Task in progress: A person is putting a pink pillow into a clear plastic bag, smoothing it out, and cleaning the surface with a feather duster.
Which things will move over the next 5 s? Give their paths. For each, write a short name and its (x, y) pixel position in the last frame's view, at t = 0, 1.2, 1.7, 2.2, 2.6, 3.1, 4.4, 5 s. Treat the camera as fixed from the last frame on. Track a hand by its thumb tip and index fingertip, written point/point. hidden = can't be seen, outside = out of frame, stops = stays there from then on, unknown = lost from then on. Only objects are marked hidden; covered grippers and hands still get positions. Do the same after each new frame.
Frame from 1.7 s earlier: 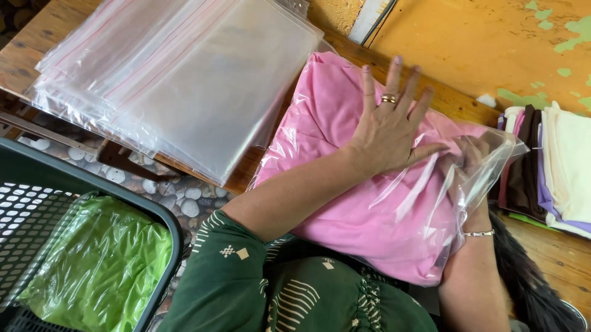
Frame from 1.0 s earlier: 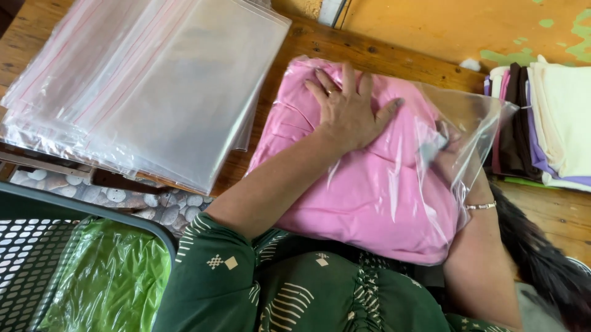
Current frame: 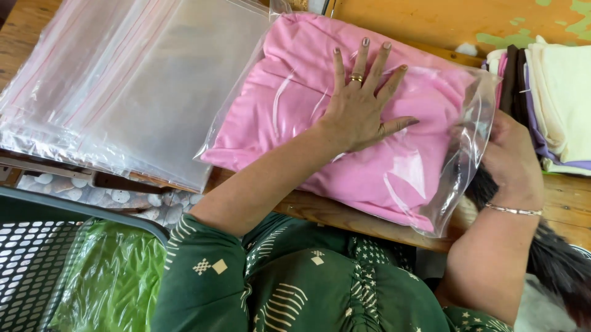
pink pillow: (337, 124) (336, 110) (342, 109) (347, 114) (367, 148) (361, 138) (361, 148) (343, 158)
clear plastic zip bag: (349, 127) (351, 115) (354, 114) (360, 119) (384, 152) (380, 143) (376, 151) (360, 160)
left hand: (416, 123)/(408, 62) (416, 133)/(415, 83) (409, 144)/(415, 97) (426, 116)/(418, 78) (441, 140)/(418, 88) (403, 101)/(392, 53) (384, 106)/(385, 68) (398, 176)/(396, 122)
right hand: (457, 132)/(457, 121) (490, 141)/(523, 110) (376, 178)/(412, 142) (369, 209)/(393, 159) (424, 232)/(423, 207) (411, 100)/(427, 73) (425, 126)/(439, 97) (496, 163)/(513, 160)

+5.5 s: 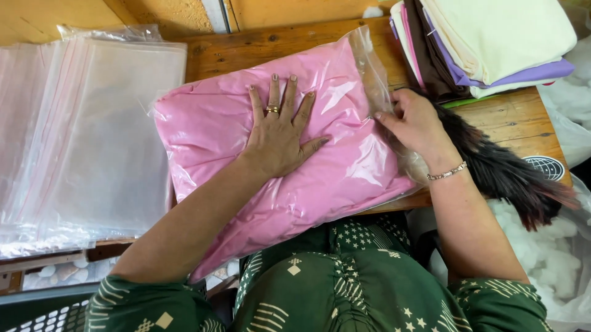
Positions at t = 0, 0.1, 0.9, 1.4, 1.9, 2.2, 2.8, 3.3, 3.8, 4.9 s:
left hand: (328, 137)/(313, 90) (328, 139)/(313, 92) (325, 127)/(312, 88) (353, 111)/(339, 70) (351, 115)/(340, 75) (352, 114)/(341, 74) (353, 118)/(342, 75) (357, 120)/(346, 74) (354, 111)/(342, 72) (352, 112)/(338, 75)
right hand: (378, 114)/(389, 96) (384, 109)/(395, 90) (424, 163)/(419, 164) (404, 154)/(392, 142) (373, 78)/(361, 84) (360, 87)/(352, 93) (363, 83)/(356, 58) (352, 84)/(345, 60) (372, 134)/(364, 123) (415, 159)/(415, 159)

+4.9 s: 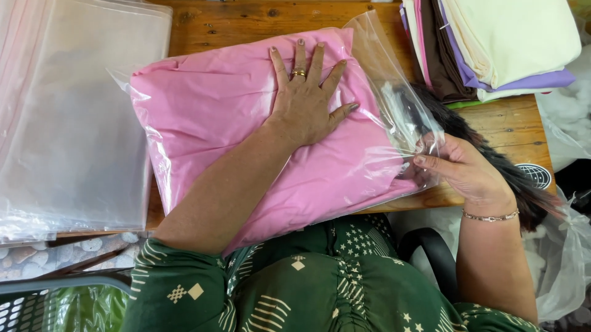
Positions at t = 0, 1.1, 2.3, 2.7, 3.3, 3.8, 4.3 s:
pink pillow: (270, 136) (273, 140) (264, 127) (263, 126) (270, 141) (275, 138) (272, 136)
left hand: (357, 104)/(344, 61) (373, 94)/(344, 34) (373, 97)/(365, 64) (361, 93)/(360, 59) (300, 75)/(277, 35) (293, 97)/(272, 51) (290, 100)/(270, 55)
right hand: (417, 159)/(417, 159) (452, 144)/(445, 142) (357, 131)/(377, 92) (352, 135)/(372, 96) (357, 137)/(375, 101) (299, 184)/(313, 125) (297, 183)/(308, 124)

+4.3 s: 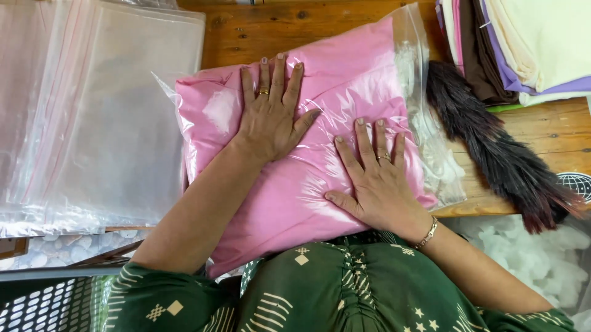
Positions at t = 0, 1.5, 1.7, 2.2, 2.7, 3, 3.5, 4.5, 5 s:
pink pillow: (300, 143) (295, 131) (289, 132) (299, 138) (326, 152) (328, 136) (328, 132) (303, 127) (313, 118)
clear plastic zip bag: (316, 139) (312, 127) (307, 129) (310, 136) (342, 151) (347, 135) (344, 131) (319, 124) (333, 117)
left hand: (319, 107)/(301, 61) (345, 164)/(300, 93) (343, 159)/(297, 89) (332, 156)/(295, 88) (333, 138)/(309, 81) (314, 104)/(301, 62) (315, 101)/(302, 60) (332, 155)/(306, 94) (335, 147)/(321, 92)
right hand: (324, 191)/(337, 132) (304, 90)/(311, 48) (298, 81)/(305, 43) (342, 44)/(357, 24) (345, 99)/(356, 47) (323, 110)/(335, 61) (325, 108)/(335, 60) (327, 42)/outside (324, 113)/(335, 60)

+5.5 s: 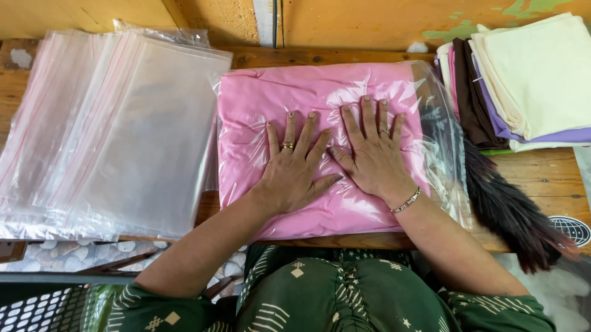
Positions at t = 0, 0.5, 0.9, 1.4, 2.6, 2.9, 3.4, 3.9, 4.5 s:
pink pillow: (321, 151) (322, 149) (327, 150) (325, 150) (310, 161) stops
clear plastic zip bag: (338, 151) (337, 153) (339, 150) (342, 150) (330, 164) stops
left hand: (341, 178)/(330, 130) (342, 84)/(316, 56) (334, 98)/(310, 71) (336, 98)/(313, 71) (364, 113)/(349, 80) (357, 108)/(345, 77) (357, 112)/(342, 83) (358, 123)/(345, 89) (356, 121)/(344, 88)
right hand: (329, 151)/(342, 106) (330, 152)/(344, 109) (316, 191)/(327, 131) (308, 203)/(315, 154) (352, 123)/(370, 90) (350, 116)/(368, 85) (347, 121)/(365, 87) (348, 131)/(367, 96) (347, 129)/(364, 94)

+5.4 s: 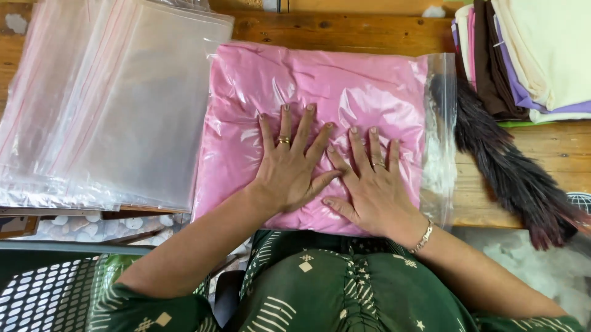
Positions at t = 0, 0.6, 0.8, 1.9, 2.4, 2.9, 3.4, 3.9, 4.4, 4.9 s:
clear plastic zip bag: (327, 141) (325, 140) (327, 143) (327, 133) (323, 123) (323, 119) (319, 119) (319, 121) (319, 117) (319, 113)
left hand: (339, 170)/(331, 121) (337, 169)/(331, 116) (359, 186)/(346, 128) (428, 37)/(426, 38) (433, 24)/(439, 21) (443, 20)/(450, 16) (444, 18)/(450, 12) (432, 32)/(436, 22) (437, 37)/(437, 33) (437, 11)/(443, 2)
right hand: (323, 198)/(328, 144) (370, 179)/(366, 138) (447, 133)/(466, 122) (454, 89)/(452, 81) (440, 17)/(447, 17) (442, 29)/(441, 30) (444, 29)/(446, 26) (443, 27)/(444, 24) (445, 21)/(448, 22) (431, 35)/(439, 29)

